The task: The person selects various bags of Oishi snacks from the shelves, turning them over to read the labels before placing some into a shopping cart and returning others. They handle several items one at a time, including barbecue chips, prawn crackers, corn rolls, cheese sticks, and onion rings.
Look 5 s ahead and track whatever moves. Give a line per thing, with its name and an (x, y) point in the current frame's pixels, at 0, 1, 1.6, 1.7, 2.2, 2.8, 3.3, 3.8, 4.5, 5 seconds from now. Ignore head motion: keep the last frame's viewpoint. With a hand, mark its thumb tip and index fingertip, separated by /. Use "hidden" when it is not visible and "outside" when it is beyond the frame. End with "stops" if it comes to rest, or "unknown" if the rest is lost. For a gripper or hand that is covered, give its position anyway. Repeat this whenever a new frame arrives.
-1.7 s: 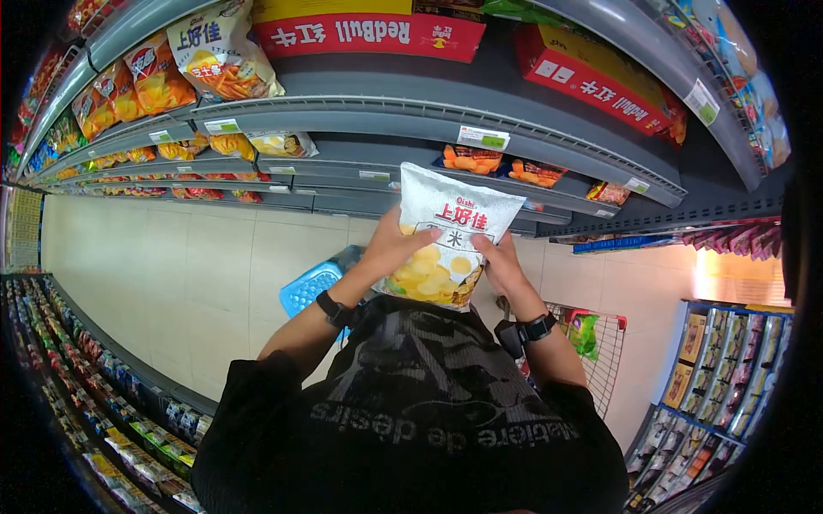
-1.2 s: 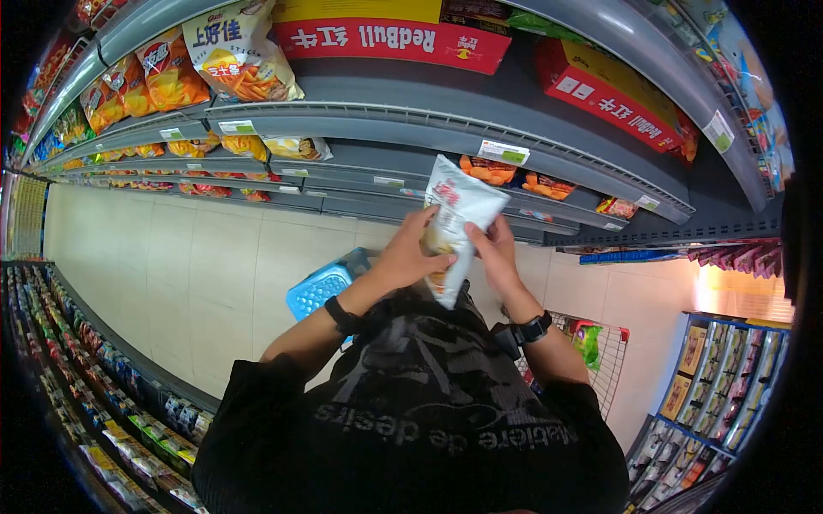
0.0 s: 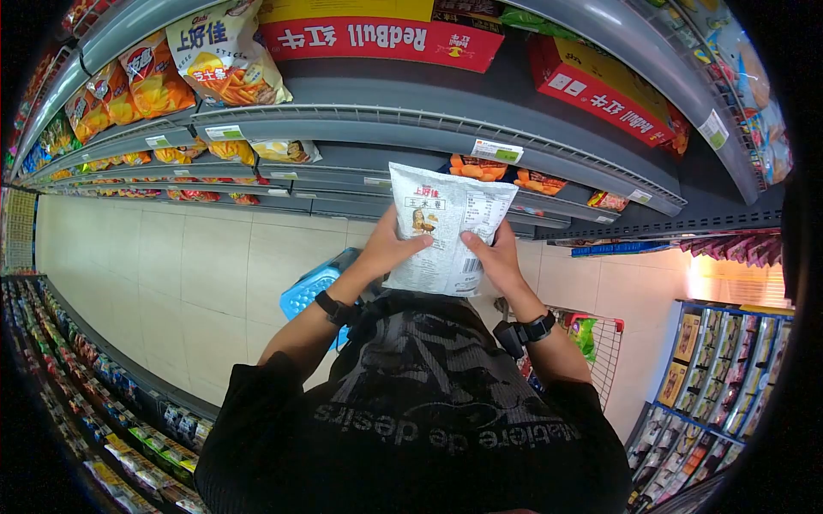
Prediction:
left hand: (430, 240)/(417, 205) (430, 241)/(424, 209) (430, 237)/(425, 211) (431, 237)/(425, 211) (433, 238)/(424, 209) (434, 238)/(424, 207) (434, 237)/(428, 208) (432, 227)/(428, 212) (430, 222)/(424, 215) (422, 222)/(411, 203)
right hand: (465, 234)/(475, 213) (470, 251)/(480, 215) (463, 252)/(480, 211) (464, 248)/(479, 211) (467, 245)/(479, 213) (469, 244)/(480, 215) (470, 242)/(480, 216) (469, 239)/(474, 217) (470, 226)/(457, 225) (464, 225)/(458, 222)

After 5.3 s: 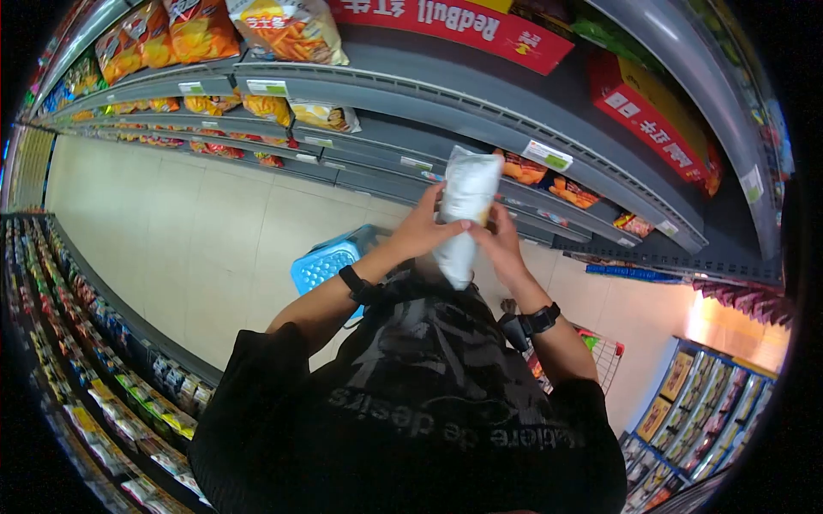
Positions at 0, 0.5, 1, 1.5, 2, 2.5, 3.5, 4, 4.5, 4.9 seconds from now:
white Oishi corn roll bag: (464, 212) (438, 207) (403, 142) (392, 131) (401, 127) stops
pale yellow Oishi cheese sticks bag: hidden hidden hidden hidden hidden hidden (548, 394) (548, 394) (548, 395) (565, 414)
left hand: (461, 222)/(447, 187) (420, 202)/(418, 187) (395, 129)/(382, 105) (370, 109)/(367, 99) (463, 221)/(495, 182) (652, 428)/(686, 444) (557, 340)/(556, 333) (520, 334)/(517, 326) (535, 345)/(530, 336) (537, 344)/(534, 337)
right hand: (469, 224)/(480, 202) (458, 197)/(457, 190) (430, 131)/(438, 121) (419, 144)/(427, 134) (491, 228)/(488, 217) (555, 363)/(554, 356) (543, 422)/(539, 421) (528, 416)/(526, 413) (537, 411)/(532, 412) (559, 425)/(560, 425)

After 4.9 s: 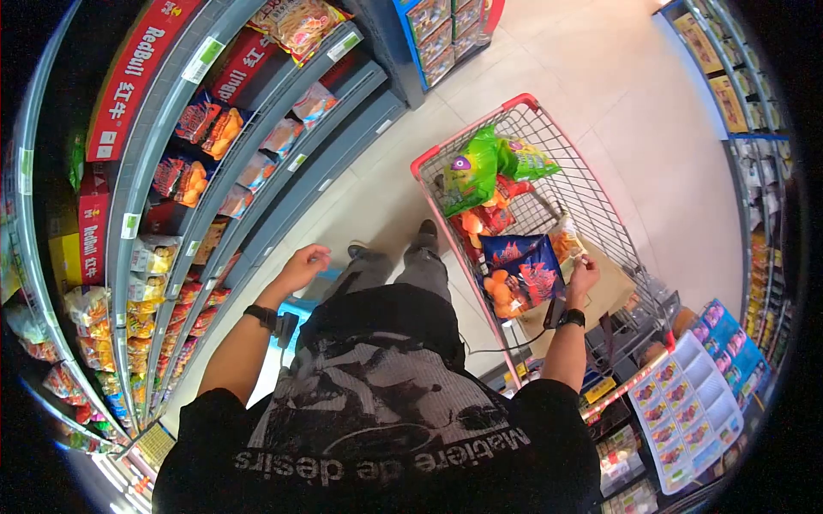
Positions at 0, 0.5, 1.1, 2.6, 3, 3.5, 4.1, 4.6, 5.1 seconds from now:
pale yellow Oishi cheese sticks bag: (567, 240) (513, 205) (175, 287) (175, 269) (170, 265) (154, 291) (153, 293) (153, 297) (164, 296)
left hand: (326, 261)/(329, 254) (320, 256)/(327, 242) (156, 313)/(163, 287) (142, 283)/(145, 269) (142, 284)/(143, 274) (129, 306)/(138, 283) (133, 309)/(130, 296) (136, 309)/(141, 294) (144, 303)/(155, 290)
right hand: (579, 257)/(581, 256) (578, 252)/(590, 253) (209, 320)/(206, 316) (163, 264)/(170, 243) (157, 254)/(159, 242) (125, 270)/(133, 262) (141, 280)/(146, 257) (139, 297)/(146, 283) (143, 288)/(156, 282)

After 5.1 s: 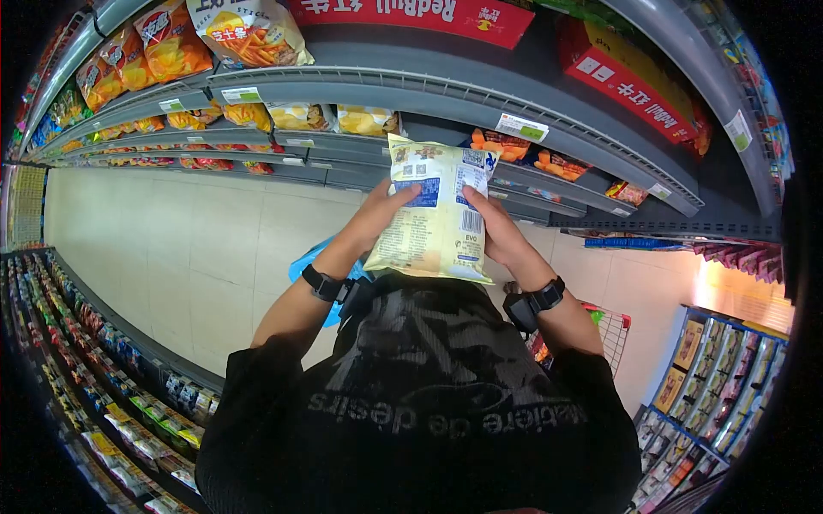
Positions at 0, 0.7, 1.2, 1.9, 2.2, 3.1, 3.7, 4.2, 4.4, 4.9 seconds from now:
pale yellow Oishi cheese sticks bag: (435, 209) (428, 204) (382, 202) (410, 165) (399, 68) outside (372, 9) stops
left hand: (419, 187)/(420, 182) (394, 198)/(384, 178) (360, 205)/(365, 175) (381, 182)/(370, 137) (296, 66)/(293, 35) (268, 36)/(265, 20) (341, 113)/(343, 108) (456, 260)/(453, 261) (472, 267)/(467, 269) (515, 312)/(510, 314)
right hand: (466, 190)/(451, 189) (442, 193)/(445, 180) (424, 198)/(426, 155) (430, 186)/(437, 144) (432, 67)/(431, 45) outside (513, 119)/(520, 93) (551, 337)/(544, 345) (552, 368)/(545, 376) (584, 351)/(588, 353)

